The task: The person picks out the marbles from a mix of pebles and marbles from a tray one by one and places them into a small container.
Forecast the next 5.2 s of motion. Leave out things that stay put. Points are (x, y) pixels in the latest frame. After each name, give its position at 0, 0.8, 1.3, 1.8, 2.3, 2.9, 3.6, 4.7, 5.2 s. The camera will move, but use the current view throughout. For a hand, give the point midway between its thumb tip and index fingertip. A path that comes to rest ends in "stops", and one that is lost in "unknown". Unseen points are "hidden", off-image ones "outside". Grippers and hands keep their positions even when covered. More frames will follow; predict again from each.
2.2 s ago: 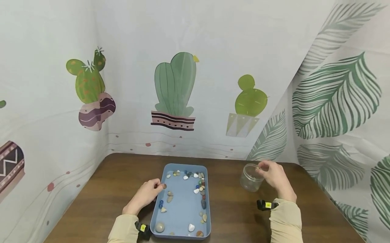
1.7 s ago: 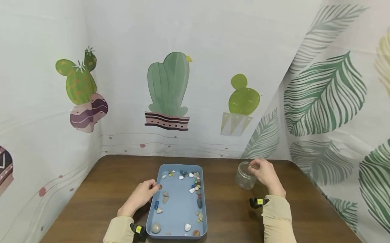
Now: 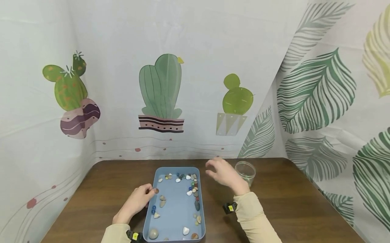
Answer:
dark blue marble: (190, 188) (190, 188) (190, 186) (195, 180) (216, 175) (238, 168) (246, 168) hidden hidden
right hand: (208, 170) (190, 189) (190, 189) (195, 183) (217, 177) (239, 171) (247, 171) (219, 160) (203, 173)

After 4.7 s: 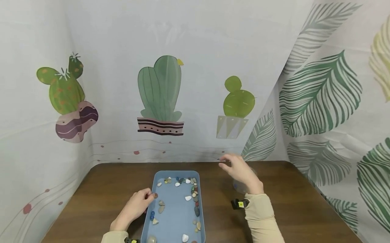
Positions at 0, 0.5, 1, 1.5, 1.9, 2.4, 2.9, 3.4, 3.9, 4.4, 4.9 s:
dark green marble: (193, 189) (193, 189) (193, 189) (194, 185) (195, 183) (201, 173) (222, 163) (245, 164) (250, 171) (248, 172) hidden
right hand: (220, 164) (204, 177) (194, 185) (193, 190) (193, 187) (201, 176) (223, 165) (247, 166) (252, 173) (250, 174) (245, 164)

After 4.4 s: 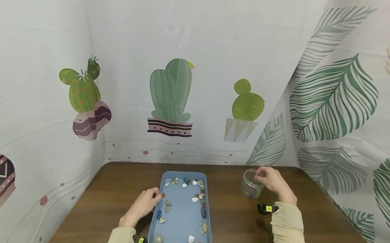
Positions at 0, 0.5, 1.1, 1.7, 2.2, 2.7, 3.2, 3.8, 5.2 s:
clear greenish marble: hidden hidden (197, 194) (197, 194) (197, 193) (201, 184) (215, 174) (247, 165) (258, 172)
right hand: (258, 178) (253, 167) (209, 178) (198, 196) (199, 196) (202, 188) (216, 175) (249, 167) (260, 174)

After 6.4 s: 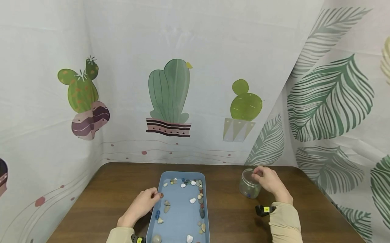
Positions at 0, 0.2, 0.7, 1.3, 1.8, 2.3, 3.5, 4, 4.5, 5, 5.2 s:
reddish amber marble: hidden hidden hidden (201, 190) (201, 190) (201, 190) (201, 190) (200, 190) (204, 181) (212, 173) (221, 168)
right hand: (255, 176) (254, 174) (248, 171) (226, 176) (212, 185) (208, 189) (203, 190) (202, 193) (205, 185) (214, 175) (222, 170)

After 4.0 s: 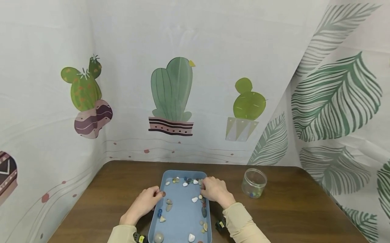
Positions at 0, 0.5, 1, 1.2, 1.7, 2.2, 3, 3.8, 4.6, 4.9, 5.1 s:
reddish amber marble: (202, 190) (206, 180) (214, 173) (223, 168) (246, 164) (253, 167) hidden hidden hidden hidden hidden
right hand: (205, 192) (208, 184) (216, 175) (225, 170) (248, 166) (256, 168) (252, 168) (223, 173) (207, 183) (199, 181) (195, 182)

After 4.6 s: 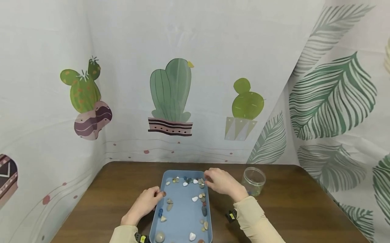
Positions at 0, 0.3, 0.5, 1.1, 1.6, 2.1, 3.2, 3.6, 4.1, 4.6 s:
teal glass marble: (190, 180) (190, 180) (190, 180) (189, 179) (193, 174) (208, 169) (249, 166) (253, 171) (251, 173) (250, 174)
right hand: (207, 182) (199, 181) (195, 181) (193, 183) (194, 178) (209, 172) (251, 171) (254, 174) (252, 176) (251, 177)

